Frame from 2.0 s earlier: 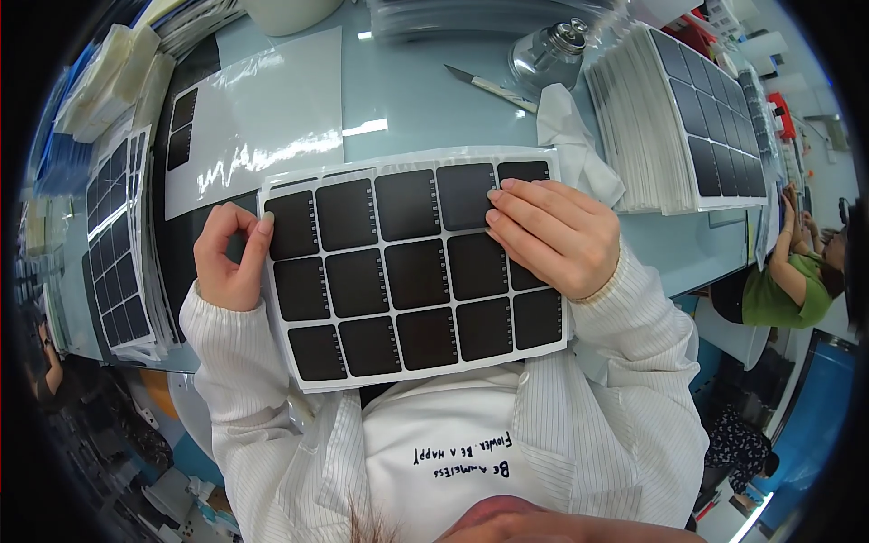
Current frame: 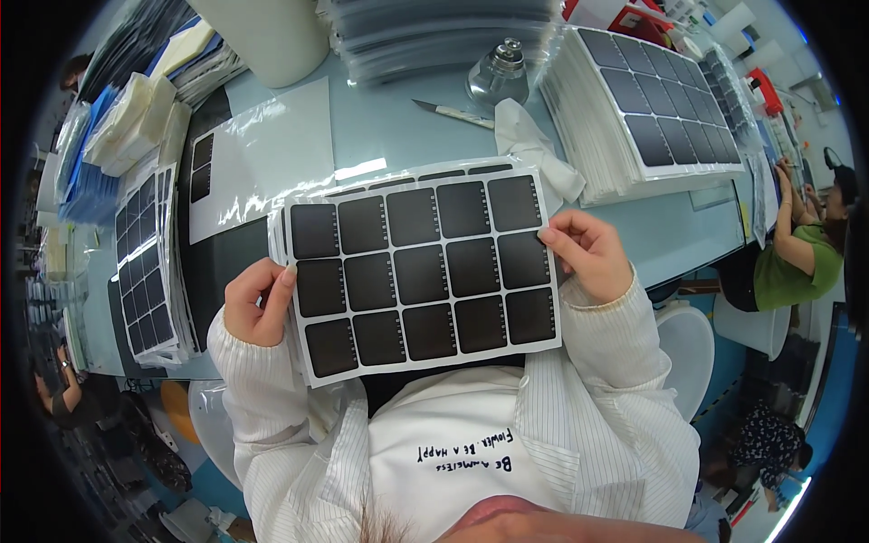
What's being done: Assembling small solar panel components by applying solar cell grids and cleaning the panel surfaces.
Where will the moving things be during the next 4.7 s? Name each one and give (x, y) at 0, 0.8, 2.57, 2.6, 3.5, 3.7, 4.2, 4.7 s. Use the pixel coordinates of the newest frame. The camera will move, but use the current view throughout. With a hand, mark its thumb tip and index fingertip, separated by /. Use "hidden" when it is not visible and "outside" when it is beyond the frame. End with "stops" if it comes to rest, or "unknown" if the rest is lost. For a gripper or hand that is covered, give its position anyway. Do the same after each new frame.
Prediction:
white sheet of dark solar cells: (420, 274) (399, 234) (517, 155) (533, 152) (671, 98) (663, 92) (652, 90) (665, 94)
left hand: (289, 276)/(286, 290) (210, 311)/(217, 319) (279, 197)/(260, 225) (315, 178)/(291, 206) (619, 78)/(597, 91) (613, 74)/(583, 88) (508, 144)/(487, 142) (499, 199)/(489, 155)
right hand: (542, 240)/(546, 236) (628, 209)/(631, 216) (720, 166)/(714, 173) (722, 160)/(716, 166) (723, 82)/(723, 88) (719, 79)/(719, 86) (717, 82)/(715, 83) (773, 121)/(764, 119)

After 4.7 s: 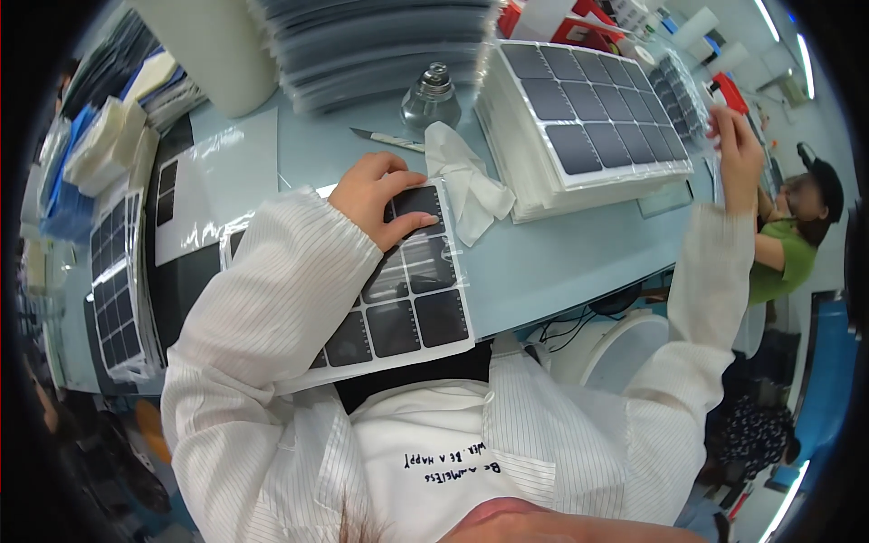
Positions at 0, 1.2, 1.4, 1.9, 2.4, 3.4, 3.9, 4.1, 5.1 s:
white sheet of dark solar cells: (361, 310) (361, 310) (361, 310) (345, 291) (336, 281) (329, 287) (333, 286) (336, 287) (349, 333)
clear plastic protective film: (372, 297) (361, 280) (366, 275) (393, 276) (225, 451) hidden hidden hidden hidden
left hand: (426, 218)/(417, 177) (427, 216)/(428, 182) (424, 208)/(423, 199) (381, 288)/(384, 276) (143, 500)/(141, 492) (189, 343)/(188, 351) (228, 301)/(229, 319) (231, 306)/(228, 320) (216, 348)/(216, 363)
right hand: (719, 113)/(710, 113) (436, 202)/(442, 201) (451, 162)/(454, 176) (436, 172)/(434, 183) (444, 166)/(441, 176) (471, 194)/(462, 202) (454, 243)/(457, 251) (454, 246)/(457, 254) (478, 281)/(491, 297)

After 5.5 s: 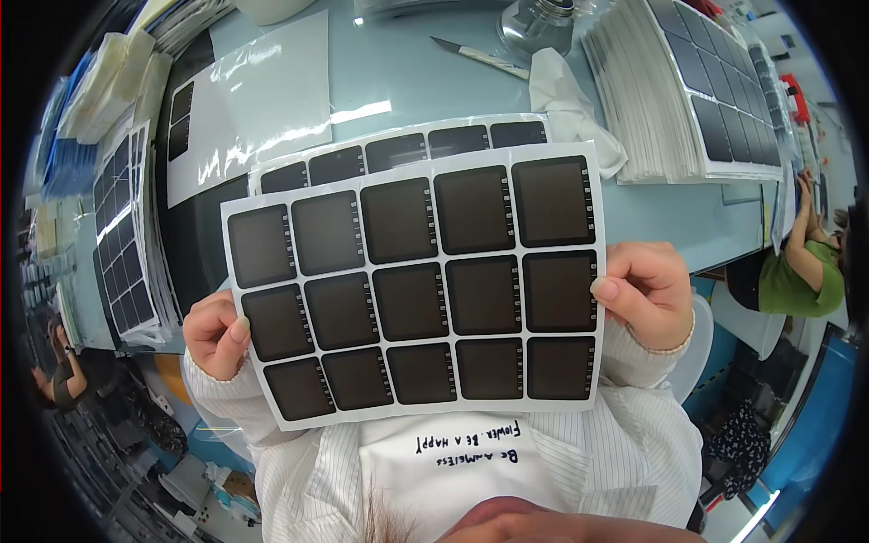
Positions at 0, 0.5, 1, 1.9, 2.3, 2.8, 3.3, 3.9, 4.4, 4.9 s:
white sheet of dark solar cells: (411, 301) (432, 311) (423, 288) (435, 269) (429, 256) (411, 253) (399, 251) (396, 251) (408, 252) (416, 224)
left hand: (243, 325)/(242, 339) (253, 323)/(253, 337) (242, 301)/(247, 322) (248, 276)/(253, 303) (243, 265)/(252, 289) (227, 264)/(237, 283) (215, 260)/(225, 276) (210, 260)/(219, 277) (208, 291)/(222, 305) (202, 304)/(208, 310)
right hand: (600, 284)/(607, 300) (625, 299)/(627, 312) (622, 261)/(621, 286) (645, 232)/(645, 255) (642, 208)/(639, 232) (622, 210)/(622, 235) (604, 206)/(601, 235) (601, 210)/(599, 235) (621, 221)/(614, 240) (663, 212)/(662, 222)

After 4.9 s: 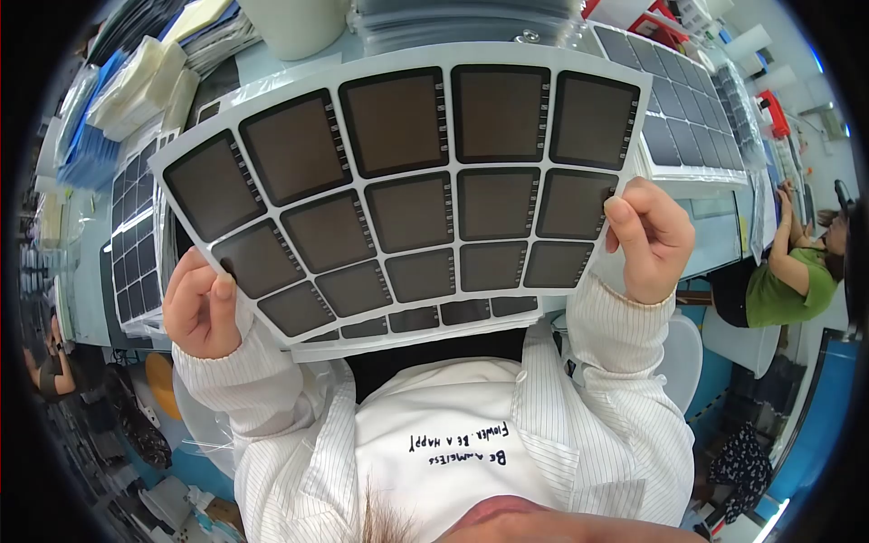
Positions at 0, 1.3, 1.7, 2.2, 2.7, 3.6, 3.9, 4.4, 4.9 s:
white sheet of dark solar cells: (410, 212) (582, 134) (671, 111) (674, 103) (665, 98) (682, 99) stops
white sheet of dark solar cells: (411, 320) (411, 320) (411, 320) (411, 320) (411, 320) (411, 320) (411, 320) (411, 320) (402, 244)
clear plastic protective film: (411, 320) (411, 320) (411, 320) (411, 320) (411, 320) (411, 320) (411, 320) (457, 239) (438, 257)
left hand: (226, 272)/(227, 282) (380, 136)/(352, 153) (599, 72)/(572, 90) (621, 72)/(594, 96) (522, 172)/(519, 140) (507, 157)/(509, 143) (513, 159)/(511, 153) (504, 147)/(505, 141) (388, 272)/(388, 266)
right hand: (609, 204)/(613, 216) (744, 185)/(735, 181) (766, 133)/(755, 135) (738, 111)/(732, 119) (733, 107)/(727, 113) (676, 95)/(668, 78) (614, 83)/(607, 72) (571, 139)/(562, 138) (512, 132)/(512, 156)

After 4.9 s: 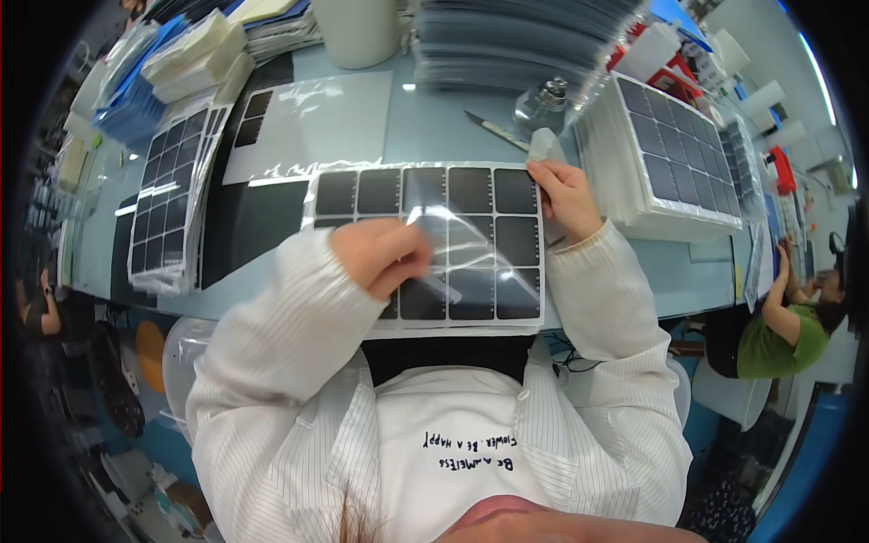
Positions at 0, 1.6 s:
white sheet of dark solar cells: (425, 244) (419, 270)
clear plastic protective film: (459, 255) (193, 362)
left hand: (410, 267)/(412, 260) (281, 265)/(279, 270)
right hand: (531, 163)/(529, 185) (533, 244)/(537, 257)

